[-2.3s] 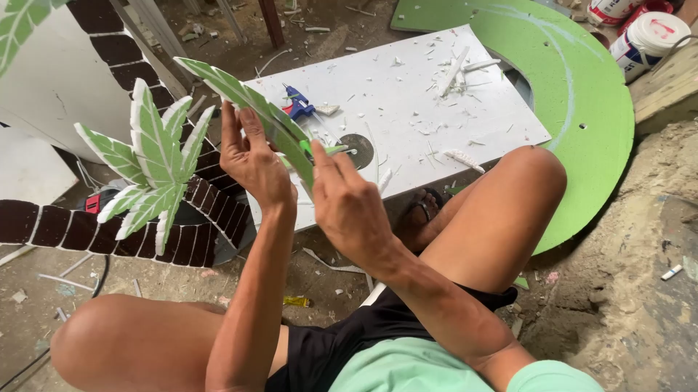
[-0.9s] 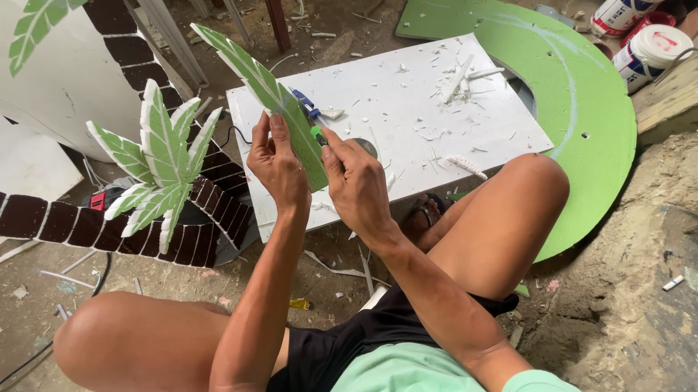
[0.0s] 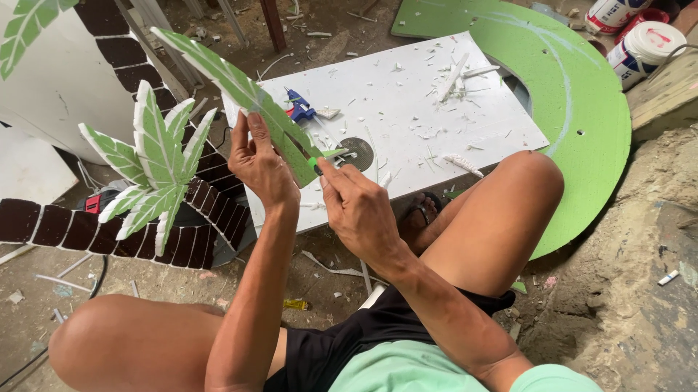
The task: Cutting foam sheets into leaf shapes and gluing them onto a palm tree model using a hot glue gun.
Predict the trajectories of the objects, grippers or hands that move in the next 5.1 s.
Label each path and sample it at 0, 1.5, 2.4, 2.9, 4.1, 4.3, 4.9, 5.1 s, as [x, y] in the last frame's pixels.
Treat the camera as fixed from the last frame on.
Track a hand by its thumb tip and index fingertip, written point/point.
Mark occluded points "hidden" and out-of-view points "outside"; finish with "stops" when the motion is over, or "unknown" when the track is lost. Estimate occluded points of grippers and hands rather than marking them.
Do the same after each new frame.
long green foam leaf with white veins: [249, 96] [254, 96] [232, 92] [229, 90] [221, 85] [218, 83] [227, 90] [231, 91]
green-handled utility knife: [314, 163] [338, 124] [302, 152] [309, 171] [289, 136] [288, 142] [313, 167] [320, 166]
left hand: [256, 114]/[248, 100] [253, 114]/[246, 101] [240, 112]/[230, 97] [240, 107]/[227, 94] [241, 107]/[222, 95] [236, 108]/[219, 95] [238, 114]/[226, 100] [241, 112]/[232, 98]
right hand: [324, 179]/[317, 158] [347, 146]/[343, 119] [312, 175]/[303, 148] [320, 192]/[309, 166] [302, 163]/[287, 127] [301, 171]/[284, 135] [328, 197]/[315, 163] [332, 190]/[323, 161]

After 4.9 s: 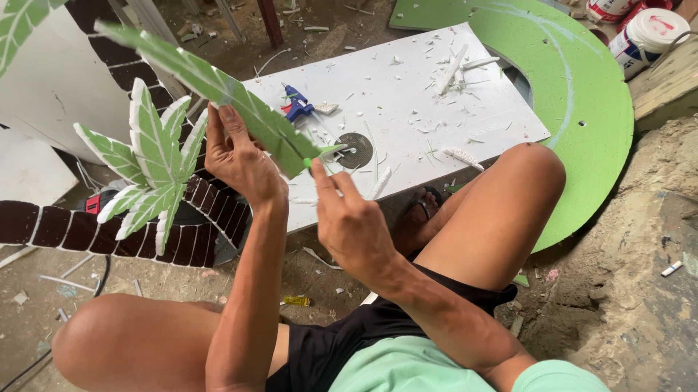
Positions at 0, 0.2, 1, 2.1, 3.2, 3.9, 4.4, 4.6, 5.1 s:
long green foam leaf with white veins: [218, 87] [222, 87] [223, 90] [223, 91] [207, 79] [186, 82] [184, 80] [180, 81] [176, 79]
green-handled utility knife: [308, 162] [315, 161] [304, 145] [316, 151] [309, 141] [312, 175] [294, 145] [286, 144] [292, 165]
left hand: [231, 111]/[218, 98] [233, 109]/[224, 95] [232, 113]/[226, 100] [229, 109]/[221, 100] [253, 114]/[255, 108] [236, 113]/[232, 106] [244, 114]/[236, 110] [241, 112]/[234, 109] [235, 113]/[228, 107]
right hand: [324, 193]/[310, 159] [328, 186]/[318, 156] [314, 164]/[305, 139] [326, 173]/[321, 147] [320, 154]/[313, 137] [321, 190]/[313, 171] [308, 173]/[293, 135] [304, 174]/[288, 138] [308, 196]/[292, 163]

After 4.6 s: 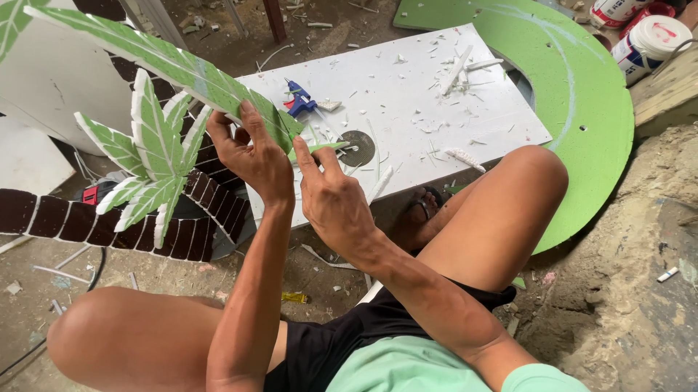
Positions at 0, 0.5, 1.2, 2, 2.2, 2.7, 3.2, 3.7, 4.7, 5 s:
long green foam leaf with white veins: [188, 72] [184, 70] [213, 104] [272, 94] [320, 59] [350, 54] [335, 50] [323, 49] [309, 48] [308, 47]
green-handled utility knife: [292, 139] [297, 160] [337, 96] [374, 107] [386, 100] [353, 97] [328, 114] [327, 132] [310, 119] [308, 116]
left hand: [247, 105]/[240, 103] [241, 106]/[234, 100] [272, 108]/[258, 101] [330, 119]/[308, 105] [321, 124]/[315, 91] [313, 122]/[308, 102] [303, 118]/[297, 103] [298, 113]/[289, 100] [291, 111]/[281, 99] [291, 111]/[280, 98]
right hand: [309, 170]/[294, 133] [312, 192]/[297, 159] [305, 111]/[335, 85] [356, 114]/[380, 104] [379, 108]/[397, 98] [350, 113]/[352, 94] [333, 127]/[331, 108] [336, 148]/[332, 131] [322, 146]/[309, 115] [322, 144]/[308, 112]

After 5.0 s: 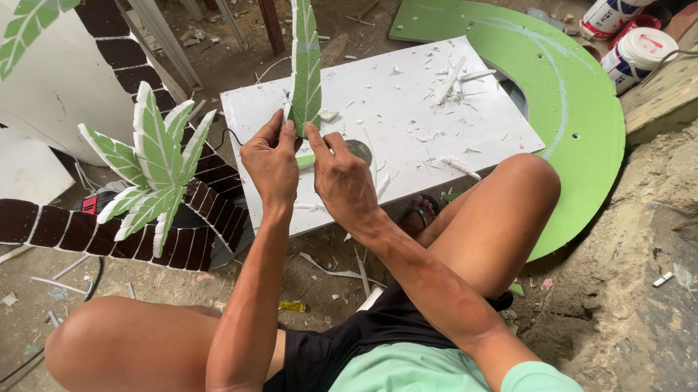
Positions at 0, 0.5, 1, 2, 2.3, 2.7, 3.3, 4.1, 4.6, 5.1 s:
long green foam leaf with white veins: [305, 60] [301, 63] [313, 59] [316, 61] [316, 61] [312, 62] [297, 61] [300, 71] [301, 74] [301, 77]
green-handled utility knife: [305, 125] [317, 151] [327, 124] [318, 115] [318, 117] [317, 122] [350, 112] [316, 111] [308, 111] [318, 138]
left hand: [289, 120]/[278, 108] [284, 119]/[273, 108] [287, 119]/[280, 106] [288, 122]/[282, 108] [287, 121]/[281, 108] [285, 121]/[279, 107] [299, 131]/[292, 103] [290, 118]/[290, 107] stops
right hand: [319, 152]/[306, 121] [330, 181]/[317, 149] [333, 136]/[330, 118] [328, 122]/[318, 108] [327, 122]/[316, 109] [325, 127]/[315, 115] [337, 129]/[346, 123] [325, 124]/[317, 104] [320, 126]/[311, 108] [327, 156]/[320, 136]

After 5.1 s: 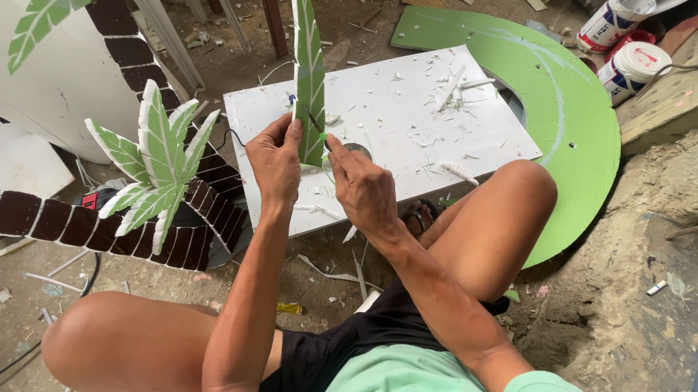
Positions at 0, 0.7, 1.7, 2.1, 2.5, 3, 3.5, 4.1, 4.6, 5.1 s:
long green foam leaf with white veins: [310, 78] [301, 76] [301, 74] [301, 79] [299, 77] [305, 73] [313, 73] [315, 82] [312, 91] [303, 97]
green-handled utility knife: [325, 138] [329, 155] [307, 115] [307, 120] [318, 142] [339, 126] [351, 111] [351, 122] [348, 129] [338, 114]
left hand: [297, 120]/[296, 111] [294, 117]/[291, 110] [295, 118]/[291, 110] [293, 118]/[289, 109] [294, 119]/[289, 110] [295, 120]/[295, 110] [319, 118]/[305, 103] [305, 118]/[302, 113] [299, 108]/[287, 98] [296, 115]/[292, 104]
right hand: [333, 155]/[326, 136] [339, 171]/[333, 152] [324, 143]/[305, 112] [322, 148]/[305, 117] [333, 173]/[318, 141] [344, 146]/[341, 122] [323, 133]/[339, 123] [330, 144]/[342, 137] [326, 152]/[339, 147] [344, 130]/[345, 108]

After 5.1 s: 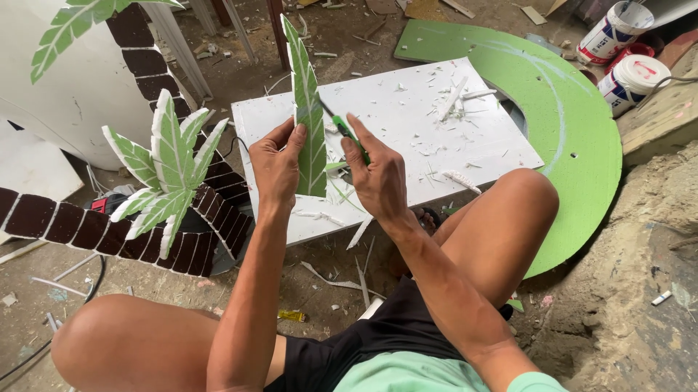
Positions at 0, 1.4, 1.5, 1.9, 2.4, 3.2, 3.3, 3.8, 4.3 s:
long green foam leaf with white veins: [308, 109] [307, 115] [309, 117] [309, 117] [308, 116] [306, 116] [306, 117] [309, 117] [310, 123]
green-handled utility knife: [340, 124] [327, 158] [330, 161] [345, 159] [313, 133] [313, 132] [312, 134] [329, 157] [338, 131]
right hand: [346, 140]/[347, 119] [335, 175]/[330, 155] [338, 175]/[334, 159] [354, 174]/[349, 155] [329, 157]/[314, 131] [331, 160]/[311, 131] [331, 163]/[313, 134] [340, 188]/[327, 156] [344, 146]/[341, 129]

